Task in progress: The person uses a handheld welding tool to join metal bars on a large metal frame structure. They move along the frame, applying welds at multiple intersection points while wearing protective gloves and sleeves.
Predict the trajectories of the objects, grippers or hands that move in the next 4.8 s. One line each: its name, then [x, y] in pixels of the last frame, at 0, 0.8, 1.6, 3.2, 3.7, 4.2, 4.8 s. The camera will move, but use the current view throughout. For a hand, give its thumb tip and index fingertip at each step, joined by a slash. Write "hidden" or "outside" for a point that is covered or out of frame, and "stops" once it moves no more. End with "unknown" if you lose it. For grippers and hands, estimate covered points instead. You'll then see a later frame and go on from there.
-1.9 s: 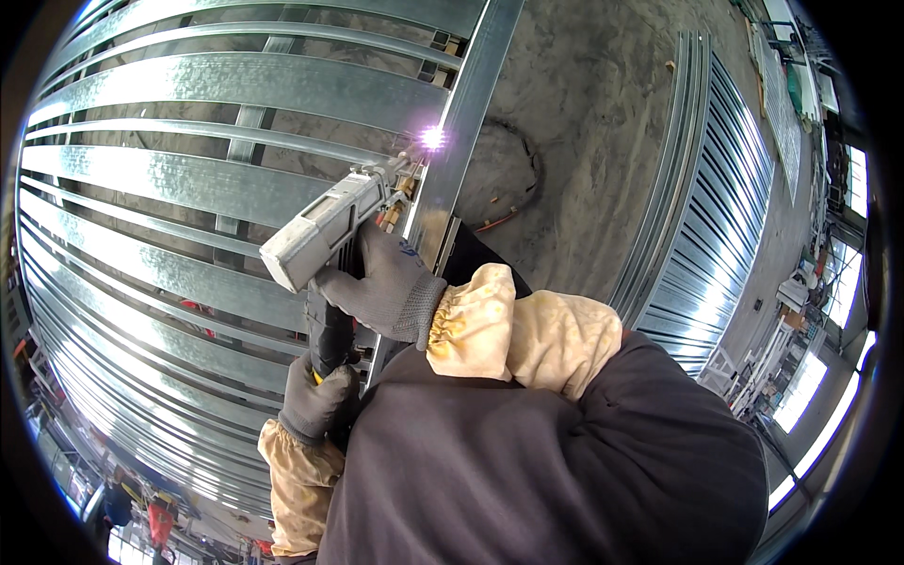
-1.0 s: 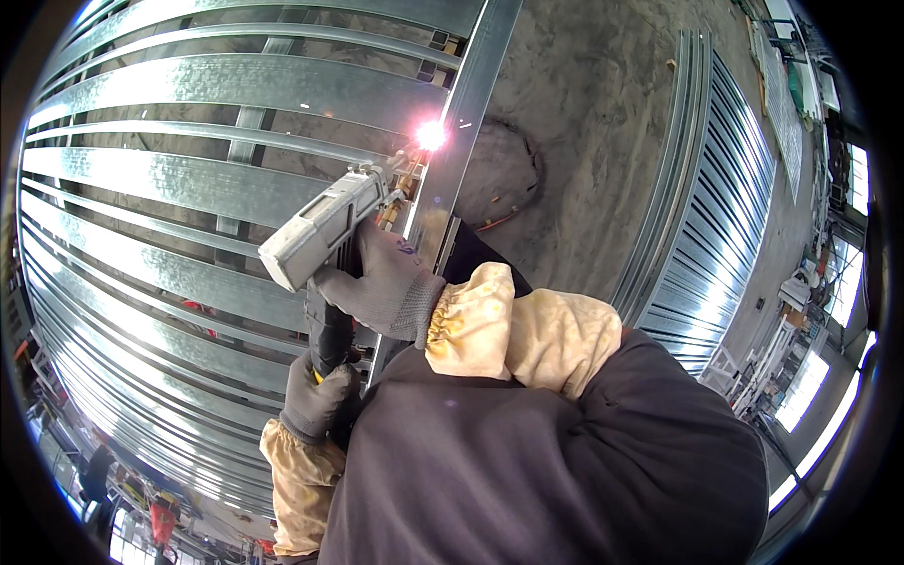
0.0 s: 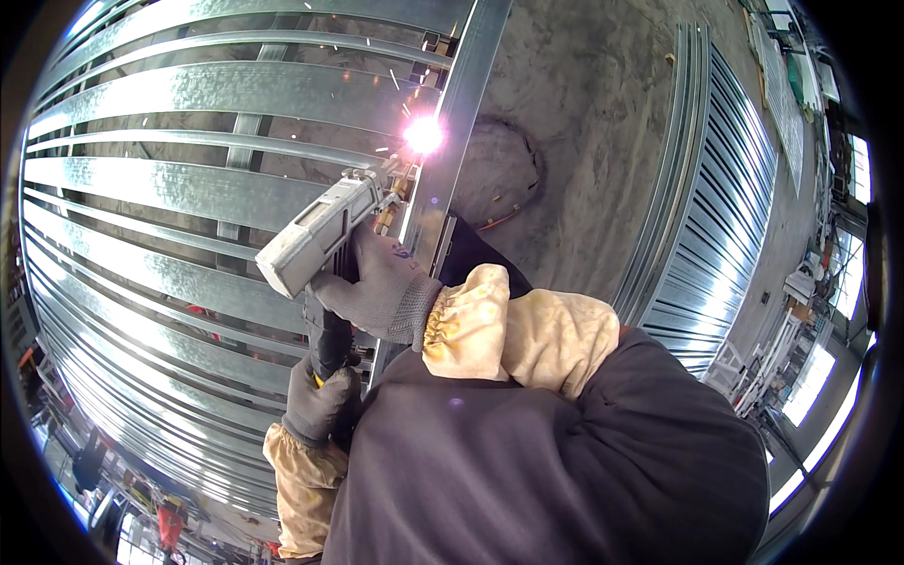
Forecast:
silver handheld laser welding gun with cable: [323, 234] [326, 237] [424, 250] hidden hidden hidden outside
left hand: [349, 375]/[350, 359] [351, 377]/[353, 361] [422, 398]/[398, 350] outside [503, 18]/[485, 25] [476, 132]/[472, 140] [474, 132]/[474, 143]
right hand: [321, 279]/[329, 242] [325, 285]/[328, 249] [390, 313]/[408, 251] unknown

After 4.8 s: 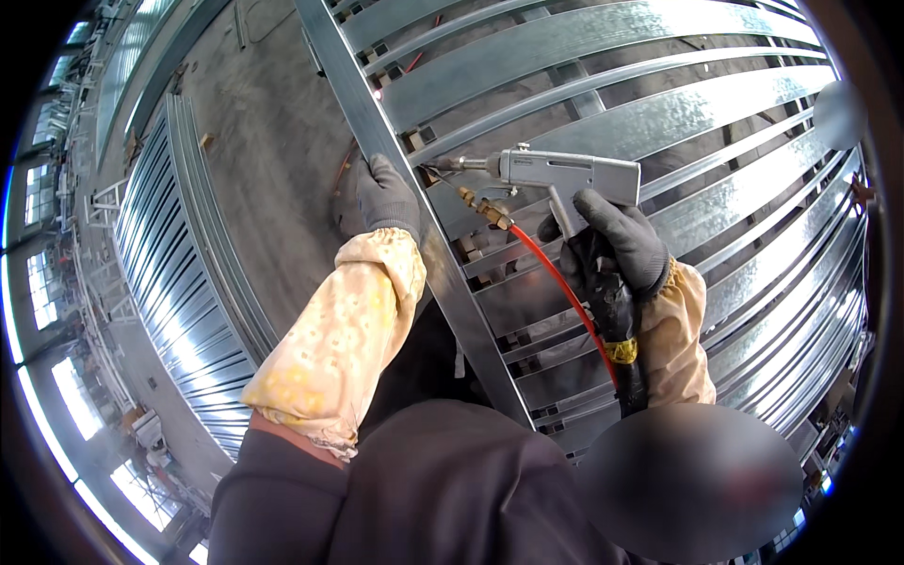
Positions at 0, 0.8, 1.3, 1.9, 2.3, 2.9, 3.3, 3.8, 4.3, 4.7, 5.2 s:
silver handheld laser welding gun with cable: [568, 181] [548, 162] [545, 160] [543, 161] [544, 165] [546, 172] [583, 191] [654, 244] [610, 237] [569, 216] [562, 204]
left hand: [376, 154]/[376, 157] [374, 158]/[371, 163] [375, 154]/[376, 161] [375, 152]/[374, 159] [375, 152]/[375, 158] [376, 150]/[375, 156] [377, 149]/[376, 156] [479, 235]/[386, 208] [474, 233]/[388, 206] [474, 232]/[388, 212] [473, 237]/[388, 217]
right hand: [584, 195]/[558, 210] [558, 176]/[546, 201] [548, 177]/[542, 196] [549, 177]/[540, 198] [550, 182]/[540, 203] [551, 192]/[535, 205] [594, 215]/[575, 229] [663, 278]/[632, 278] [620, 264]/[600, 279] [579, 243]/[560, 228] [570, 230]/[553, 217]

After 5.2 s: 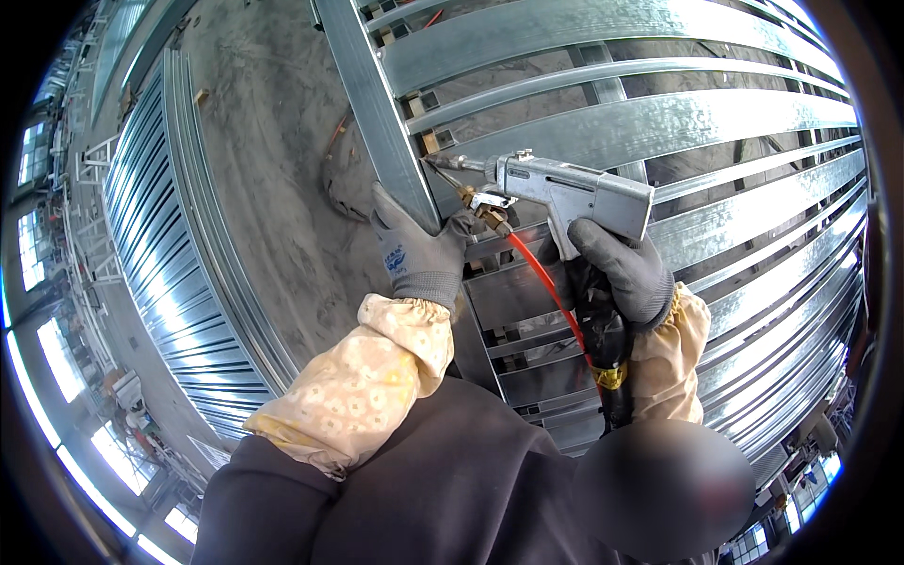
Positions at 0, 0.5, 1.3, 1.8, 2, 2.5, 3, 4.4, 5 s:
silver handheld laser welding gun with cable: [572, 194] [568, 197] [568, 203] [569, 205] [567, 208] [568, 212] [569, 218] [574, 234] [573, 239]
left hand: [466, 218]/[374, 187] [488, 209]/[375, 183] [474, 210]/[375, 183] [476, 210]/[375, 180] [471, 212]/[375, 183] [462, 212]/[377, 182] [460, 218]/[380, 178] [400, 204]/[386, 178] [401, 204]/[384, 179]
right hand: [579, 225]/[559, 207] [568, 232]/[554, 229] [564, 241]/[554, 239] [565, 244]/[552, 243] [566, 246]/[553, 246] [567, 250]/[557, 254] [566, 255]/[557, 257] [569, 272]/[559, 262] [570, 279]/[558, 257]

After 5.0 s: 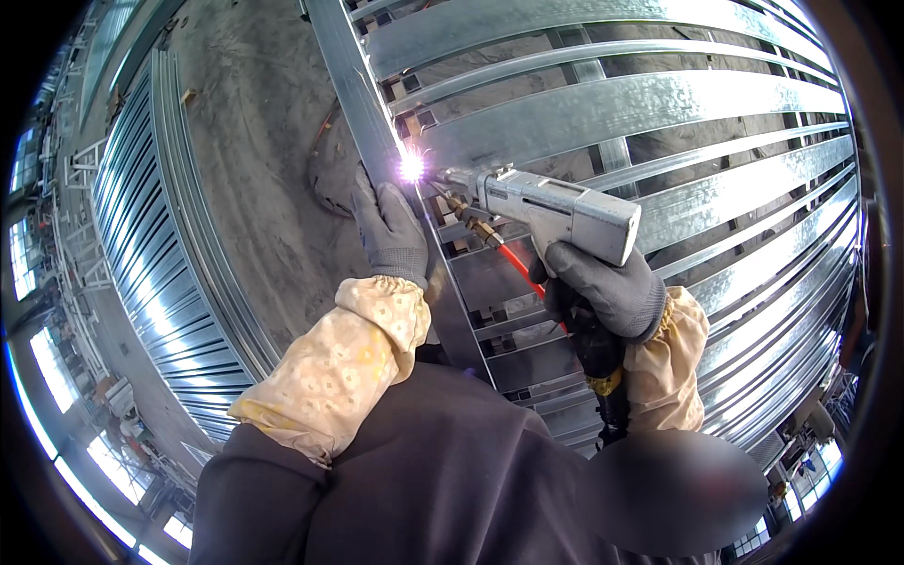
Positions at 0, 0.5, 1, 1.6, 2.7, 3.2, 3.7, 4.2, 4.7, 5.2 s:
silver handheld laser welding gun with cable: [555, 210] [557, 216] [559, 221] [561, 228] [562, 239] [564, 244] [565, 248] [566, 250] [571, 256] [752, 415]
left hand: [384, 186]/[367, 163] [384, 184]/[367, 162] [384, 185]/[368, 159] [386, 185]/[367, 162] [386, 185]/[366, 162] [385, 182]/[369, 160] [387, 185]/[366, 162] [387, 185]/[366, 162] [388, 184]/[366, 161] [402, 176]/[379, 155]
right hand: [553, 248]/[541, 230] [553, 254]/[543, 228] [555, 258]/[545, 246] [556, 266]/[546, 269] [557, 279]/[545, 266] [559, 283]/[547, 269] [560, 287]/[549, 274] [562, 288]/[551, 281] [568, 294]/[555, 277] [736, 457]/[727, 425]

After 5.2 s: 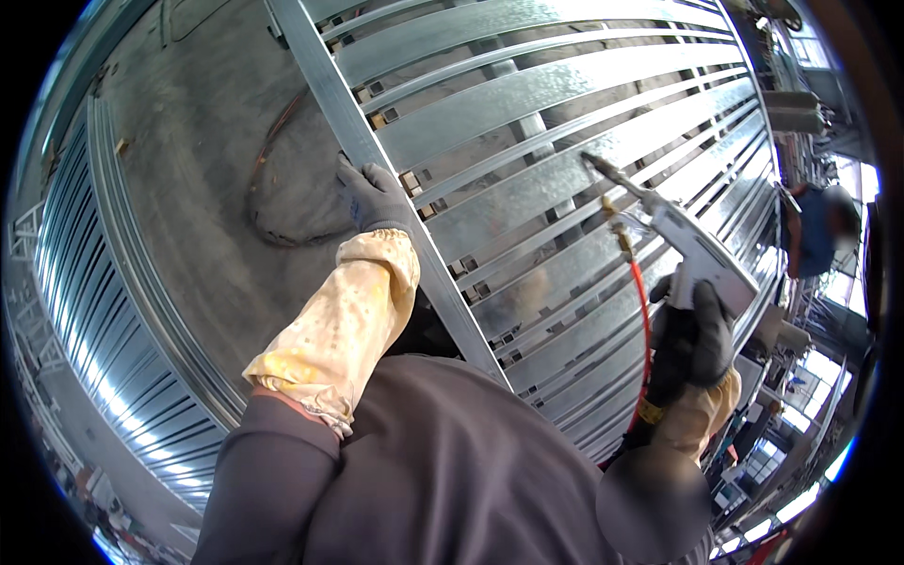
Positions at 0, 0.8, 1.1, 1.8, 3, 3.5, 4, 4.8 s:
silver handheld laser welding gun with cable: [698, 254] [730, 355] [631, 307] [535, 222] [524, 217] [524, 218] [525, 223] [537, 236]
left hand: [368, 166]/[343, 155] [456, 168]/[445, 99] [450, 171]/[462, 87] [467, 180]/[521, 160] unknown
right hand: [702, 286]/[683, 273] [729, 380]/[712, 361] [632, 330]/[617, 310] [543, 241]/[522, 230] [531, 237]/[509, 231] [531, 239]/[510, 231] [532, 244]/[512, 238] [543, 259]/[521, 246]

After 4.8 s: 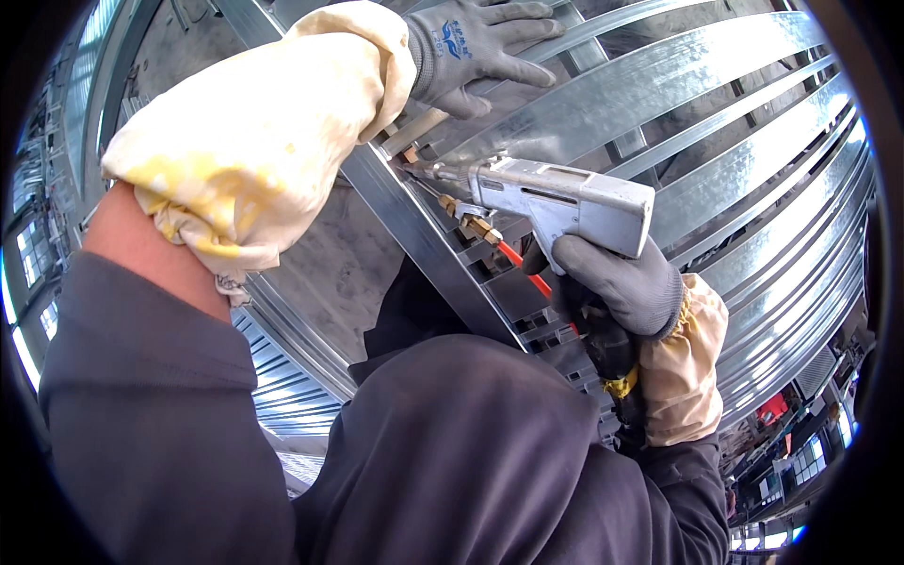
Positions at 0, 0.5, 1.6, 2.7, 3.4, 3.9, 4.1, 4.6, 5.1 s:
silver handheld laser welding gun with cable: [559, 202] [594, 273] [561, 210] [562, 217] [563, 222] [564, 226] [564, 228] [567, 234] [570, 237]
right hand: [559, 247]/[538, 215] [593, 321]/[576, 269] [561, 250]/[543, 234] [564, 254]/[546, 236] [565, 261]/[548, 241] [566, 266]/[551, 247] [566, 267]/[550, 247] [569, 272]/[552, 256] [569, 278]/[553, 262]

